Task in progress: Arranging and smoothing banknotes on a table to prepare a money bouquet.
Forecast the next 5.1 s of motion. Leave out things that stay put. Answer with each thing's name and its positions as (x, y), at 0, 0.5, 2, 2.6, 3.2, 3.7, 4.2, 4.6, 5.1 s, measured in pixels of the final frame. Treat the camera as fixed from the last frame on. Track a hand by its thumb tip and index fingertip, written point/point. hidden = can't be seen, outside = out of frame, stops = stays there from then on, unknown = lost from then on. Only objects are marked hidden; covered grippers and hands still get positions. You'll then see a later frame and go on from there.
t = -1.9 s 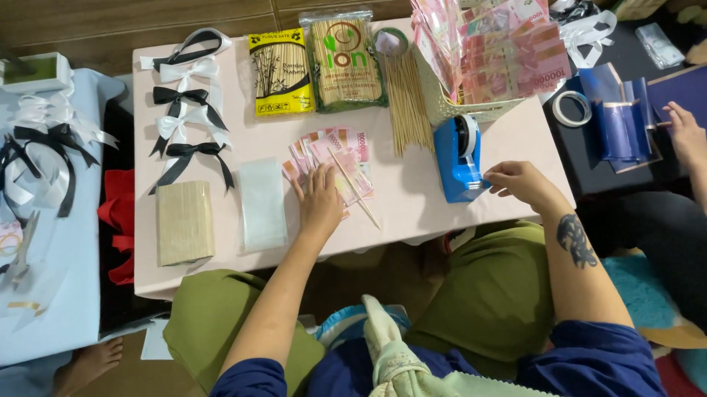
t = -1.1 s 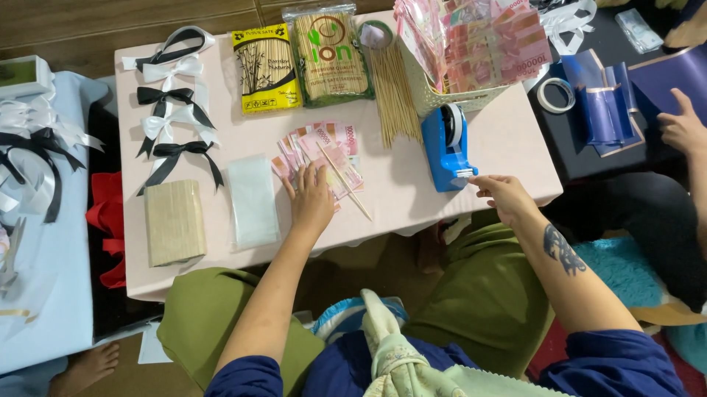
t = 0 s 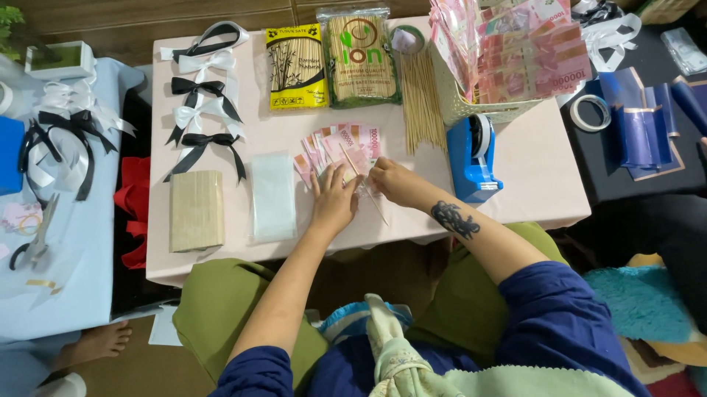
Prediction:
pink banknote in clear sleeve: (352, 163) (352, 163) (352, 164) (352, 161) outside outside outside (459, 5) outside
bamboo skewer: (363, 183) (364, 184) (363, 185) (364, 178) (531, 37) hidden hidden hidden hidden
left hand: (355, 198)/(360, 179) (355, 199)/(358, 180) (353, 200)/(354, 171) (339, 205)/(329, 177) stops
right hand: (375, 185)/(375, 182) (369, 187)/(364, 182) (362, 194)/(364, 195) (379, 205)/(385, 203) (507, 61)/(507, 62) (476, 46)/(478, 42) (480, 39)/(495, 26) (461, 45)/(470, 38) (479, 47)/(483, 34)

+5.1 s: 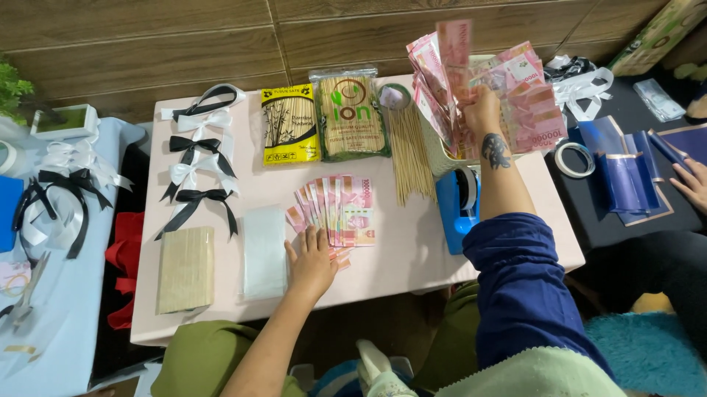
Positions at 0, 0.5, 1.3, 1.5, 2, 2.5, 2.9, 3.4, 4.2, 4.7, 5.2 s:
pink banknote in clear sleeve: (456, 60) (445, 67) (467, 55) (459, 65) (448, 74) (448, 80) hidden hidden hidden hidden hidden
clear plastic sleeve: (264, 251) (264, 251) (264, 251) (264, 251) (264, 251) (264, 251) (264, 251) (269, 251) (269, 257) (309, 245) (319, 238)
right hand: (467, 105)/(470, 93) (444, 97)/(464, 83) (469, 94)/(486, 75) (456, 105)/(461, 100) (440, 128)/(442, 112) (451, 138)/(459, 123) (373, 235)/(370, 227) (380, 237)/(378, 223) (379, 237)/(377, 224) (341, 248)/(341, 233) (336, 245)/(335, 247)

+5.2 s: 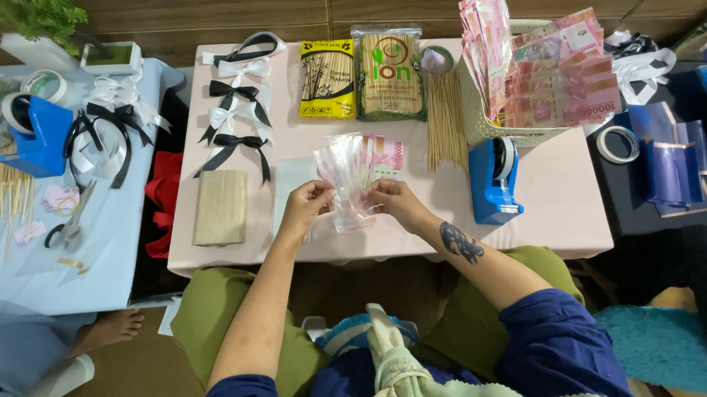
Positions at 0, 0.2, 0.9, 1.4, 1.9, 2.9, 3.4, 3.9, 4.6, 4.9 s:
clear plastic sleeve: (348, 184) (350, 179) (355, 188) (356, 191) (358, 192) (344, 177) (358, 179) (347, 186) (313, 180) (299, 174)
left hand: (334, 191)/(332, 187) (316, 190)/(317, 189) (349, 199)/(341, 170) (341, 213)/(341, 213) (322, 208)/(325, 203) (298, 170)/(301, 165) (329, 176)/(332, 173) (343, 179)/(346, 173) (314, 171)/(316, 163) (302, 167)/(305, 160)
right hand: (364, 193)/(363, 195) (376, 187)/(375, 188) (377, 188)/(368, 182) (382, 186)/(370, 185) (391, 183)/(389, 175) (389, 174)/(386, 169) (387, 172)/(386, 167) (373, 180)/(372, 180) (378, 164)/(375, 174) (369, 200)/(399, 181)

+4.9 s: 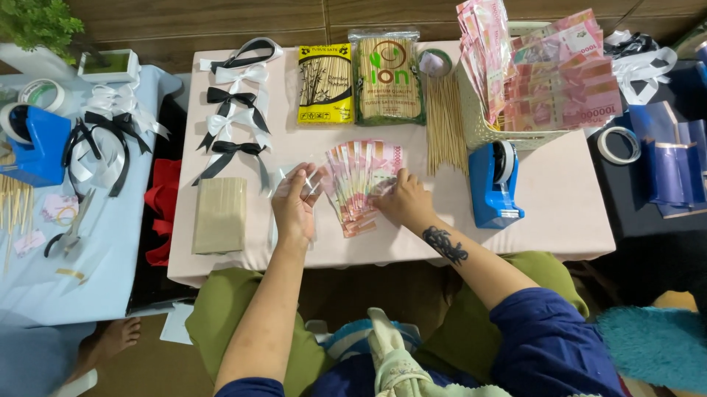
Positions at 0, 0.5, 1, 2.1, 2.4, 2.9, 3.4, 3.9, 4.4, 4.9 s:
clear plastic sleeve: (298, 180) (295, 181) (295, 179) (293, 179) (294, 180) (294, 181) (303, 179) (305, 178) (318, 180) (324, 181)
pink 100000 rupiah banknote: (386, 178) (384, 180) (386, 195) (384, 184) (382, 163) (372, 180) (369, 182) (358, 179) (346, 181) (341, 182)
left hand: (301, 172)/(304, 165) (295, 172)/(296, 167) (291, 170)/(294, 168) (294, 171)/(292, 167) (302, 173)/(295, 167) (304, 173)/(296, 169) (327, 181)/(313, 168) (326, 180)/(314, 170) (336, 184)/(321, 178) (337, 181)/(323, 176)
right hand: (369, 204)/(399, 184) (399, 190)/(396, 177) (405, 187)/(406, 181) (409, 187)/(405, 180) (407, 179)/(410, 175) (402, 184)/(399, 176) (398, 187)/(395, 179) (391, 182)/(390, 178) (384, 183)/(383, 179) (383, 185)/(383, 182)

